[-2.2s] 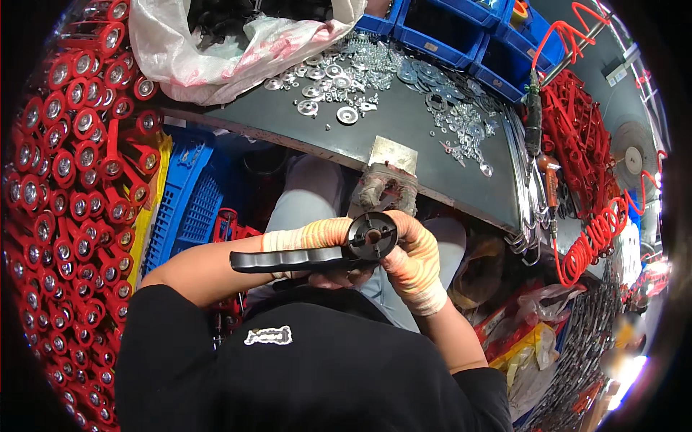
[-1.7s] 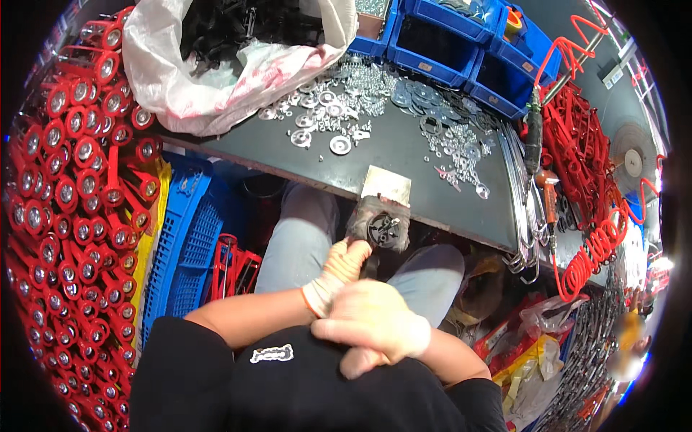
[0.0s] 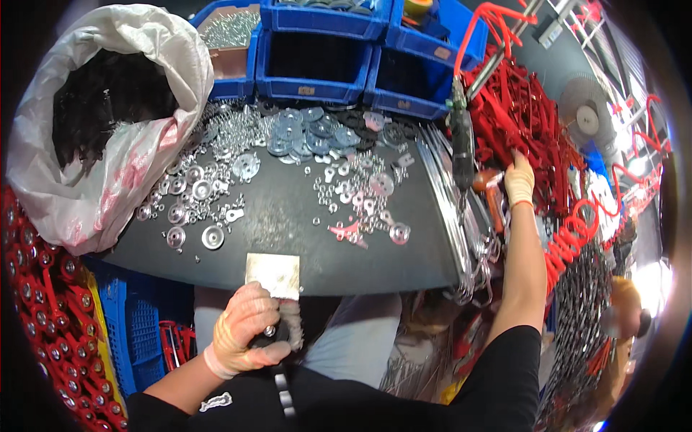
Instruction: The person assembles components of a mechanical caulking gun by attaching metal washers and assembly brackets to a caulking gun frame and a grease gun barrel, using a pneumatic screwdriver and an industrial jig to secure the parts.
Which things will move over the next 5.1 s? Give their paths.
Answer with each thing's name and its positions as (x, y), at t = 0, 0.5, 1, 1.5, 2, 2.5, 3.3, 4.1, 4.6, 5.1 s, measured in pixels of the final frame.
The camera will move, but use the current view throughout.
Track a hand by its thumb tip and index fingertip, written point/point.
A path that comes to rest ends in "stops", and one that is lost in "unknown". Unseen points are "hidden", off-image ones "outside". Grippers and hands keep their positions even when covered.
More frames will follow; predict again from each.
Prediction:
black caulking gun handle: (274, 356) (283, 342) (278, 358) (281, 365) (282, 370) (271, 354) (271, 354) (271, 354) (277, 369) (256, 363)
red caulking gun frame: (517, 146) (514, 161) (378, 322) (377, 318) (369, 308) (399, 297) (399, 297) (399, 297) (381, 303) (339, 316)
round metal plate: hidden hidden hidden (290, 165) (264, 333) (263, 330) (263, 330) (263, 330) (279, 324) (270, 331)
orange pneumatic driver: (490, 192) (490, 192) (490, 192) (490, 192) (490, 192) (483, 175) (398, 312) (399, 306) (458, 295) (480, 280)
left hand: (285, 346)/(275, 320) (292, 342)/(278, 293) (297, 366)/(275, 293) (302, 339)/(282, 300) (297, 346)/(275, 295) (199, 264)/(199, 257) (219, 251)/(243, 249) (273, 359)/(239, 291) (290, 348)/(278, 332) (232, 335)/(227, 308)
right hand: (507, 161)/(509, 149) (528, 164)/(517, 154) (301, 366)/(293, 346) (311, 170)/(320, 173) (291, 308)/(301, 269) (471, 191)/(484, 178) (372, 347)/(354, 305) (439, 337)/(413, 303) (552, 303)/(519, 282) (588, 265)/(558, 246)

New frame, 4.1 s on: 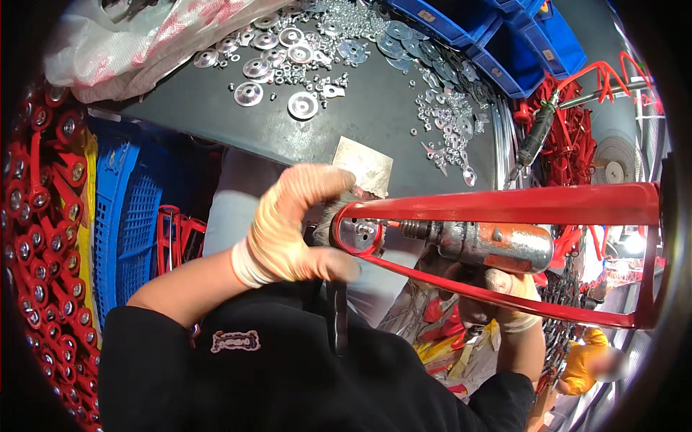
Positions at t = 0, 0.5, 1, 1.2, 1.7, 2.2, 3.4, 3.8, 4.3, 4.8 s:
black caulking gun handle: (337, 283) (339, 284) (334, 272) (334, 272) (334, 272) (334, 272) (330, 288) (327, 291) (249, 313) (337, 329)
red caulking gun frame: (508, 232) (510, 233) (513, 229) (513, 229) (513, 229) (513, 229) (507, 245) (504, 252) (482, 147) (213, 94)
round metal plate: (359, 231) (364, 229) (360, 235) (360, 235) (360, 235) (360, 235) (362, 239) (367, 249) (376, 268) (392, 304)
orange pneumatic driver: (492, 245) (500, 260) (519, 256) (532, 228) (516, 232) (483, 269) (488, 285) (545, 294) (532, 217) (539, 201)
left hand: (355, 270)/(342, 176) (362, 261)/(365, 238) (318, 230)/(319, 193) (276, 101)/(279, 88) (360, 114)/(371, 129) (392, 112)/(402, 133) (379, 262)/(392, 189) (383, 273)/(386, 207) (361, 300)/(412, 250) (283, 345)/(413, 171)
right hand: (518, 283)/(491, 248) (570, 298)/(550, 271) (602, 283)/(586, 258) (557, 278)/(532, 240) (473, 266)/(451, 206) (441, 279)/(421, 231) (423, 291)/(416, 239) (610, 319)/(603, 295) (539, 239)/(540, 220) (406, 314)/(397, 289)

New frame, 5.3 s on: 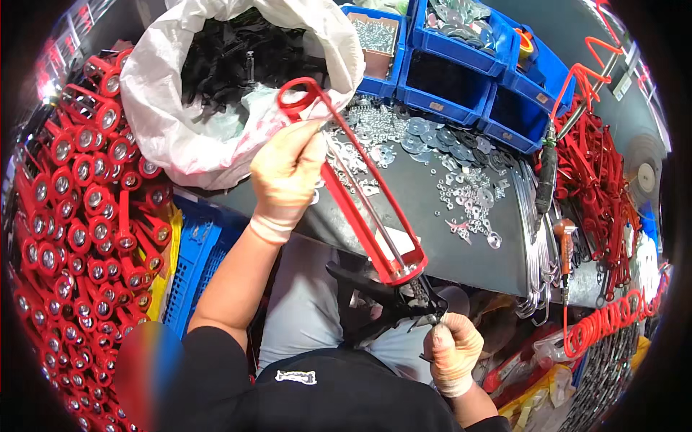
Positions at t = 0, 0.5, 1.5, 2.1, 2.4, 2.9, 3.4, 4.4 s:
black caulking gun handle: (398, 305) (424, 364) hidden hidden hidden hidden hidden hidden
red caulking gun frame: (351, 181) (522, 365) (429, 303) (425, 324) (217, 339) hidden hidden hidden
round metal plate: (404, 271) (457, 343) hidden hidden hidden hidden hidden hidden
black pneumatic screwdriver: (546, 175) (546, 175) (534, 194) (575, 257) (564, 208) (551, 195) (548, 190) (548, 190)
black caulking gun handle: hidden hidden hidden hidden hidden (254, 63) (330, 287) (403, 179)
steel plunger rod: (365, 205) (376, 281) hidden hidden hidden hidden hidden hidden
left hand: (313, 142)/(312, 127) (349, 245)/(354, 109) (430, 323)/(445, 282) (412, 348)/(437, 307) (259, 312)/(253, 286) (255, 70)/(249, 59) (326, 282)/(369, 259) (400, 204)/(399, 188)
right hand: (438, 329)/(438, 321) (491, 302)/(469, 300) (513, 196)/(509, 188) (604, 257)/(561, 211) (552, 227)/(561, 212) (539, 223)/(564, 209) (454, 167)/(461, 165) (421, 207)/(418, 204)

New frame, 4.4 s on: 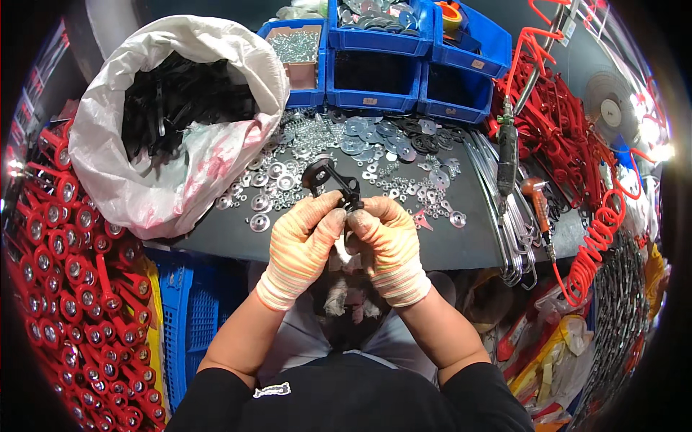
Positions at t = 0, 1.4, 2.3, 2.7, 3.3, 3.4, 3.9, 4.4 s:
black caulking gun handle: (337, 189) (344, 204) (346, 195) (330, 189) (336, 181) (334, 184) (349, 302) (385, 328)
steel plunger rod: hidden hidden (464, 162) (412, 217) (398, 234) (392, 241) hidden hidden
small metal release plate: hidden hidden (359, 191) (350, 195) (349, 208) (346, 215) hidden hidden
left hand: (340, 215)/(338, 198) (354, 232)/(344, 198) (363, 213)/(355, 184) (353, 221)/(346, 182) (343, 241)/(336, 191) (343, 245)/(334, 190) (330, 320)/(382, 279) (389, 315)/(415, 289)
right hand: (360, 213)/(358, 209) (444, 179)/(445, 167) (473, 193)/(472, 176) (467, 258)/(450, 232) (430, 277)/(419, 259) (424, 277)/(413, 260) (445, 204)/(450, 197) (431, 294)/(430, 286)

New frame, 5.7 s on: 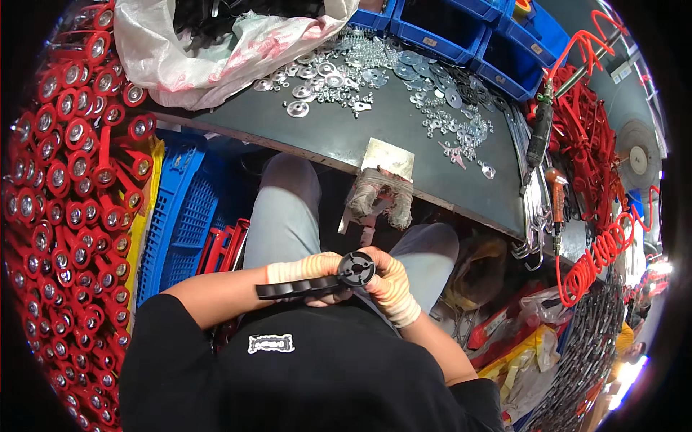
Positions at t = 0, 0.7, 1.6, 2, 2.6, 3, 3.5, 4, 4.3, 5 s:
black caulking gun handle: (333, 281) (381, 228) (378, 227) (378, 227) (378, 227) (378, 227) (378, 227) (371, 245) stops
black plastic ring: hidden hidden hidden hidden (439, 156) (461, 148) (449, 152) (447, 161) (443, 185) (377, 205)
left hand: (353, 268)/(348, 289) (373, 223)/(382, 221) (381, 61)/(371, 53) (349, 40)/(343, 35) (406, 88)/(416, 87) (399, 79)/(411, 77) (398, 62)/(397, 48) (388, 218)/(409, 205) (393, 214)/(409, 195) (380, 229)/(385, 197)
right hand: (362, 278)/(357, 264) (332, 342)/(330, 308) (466, 98)/(473, 95) (487, 109)/(489, 99) (453, 156)/(451, 152) (469, 151)/(472, 144) (461, 153)/(463, 146) (462, 157)/(461, 150) (463, 177)/(459, 164) (401, 232)/(396, 235)

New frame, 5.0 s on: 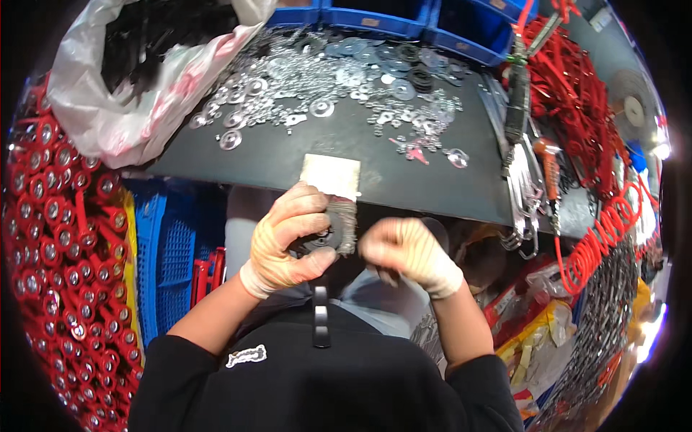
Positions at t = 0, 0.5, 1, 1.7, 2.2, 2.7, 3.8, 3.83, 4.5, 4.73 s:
black caulking gun handle: (319, 275) (319, 275) (305, 267) hidden hidden (329, 227) (308, 240) (309, 242) (318, 235) (316, 239)
red caulking gun frame: hidden hidden hidden (550, 86) (561, 90) (551, 149) stops
red caulking gun frame: hidden hidden hidden hidden hidden hidden (603, 170) (602, 166) (580, 139) (574, 139)
left hand: (332, 256)/(328, 223) (332, 259)/(336, 222) (319, 242)/(326, 223) (323, 246)/(333, 230) (314, 239)/(334, 217) (310, 251)/(324, 215) (311, 254)/(315, 215) (315, 254)/(319, 212) (323, 254)/(331, 211) (322, 255)/(329, 212)
right hand: (361, 250)/(359, 252) (304, 253)/(303, 234) (443, 281)/(418, 264) (567, 144)/(581, 128) (564, 124)/(572, 114) (581, 113)/(581, 110) (592, 215)/(596, 214) (591, 213)/(595, 211) (568, 148)/(569, 147) (611, 169)/(615, 170)

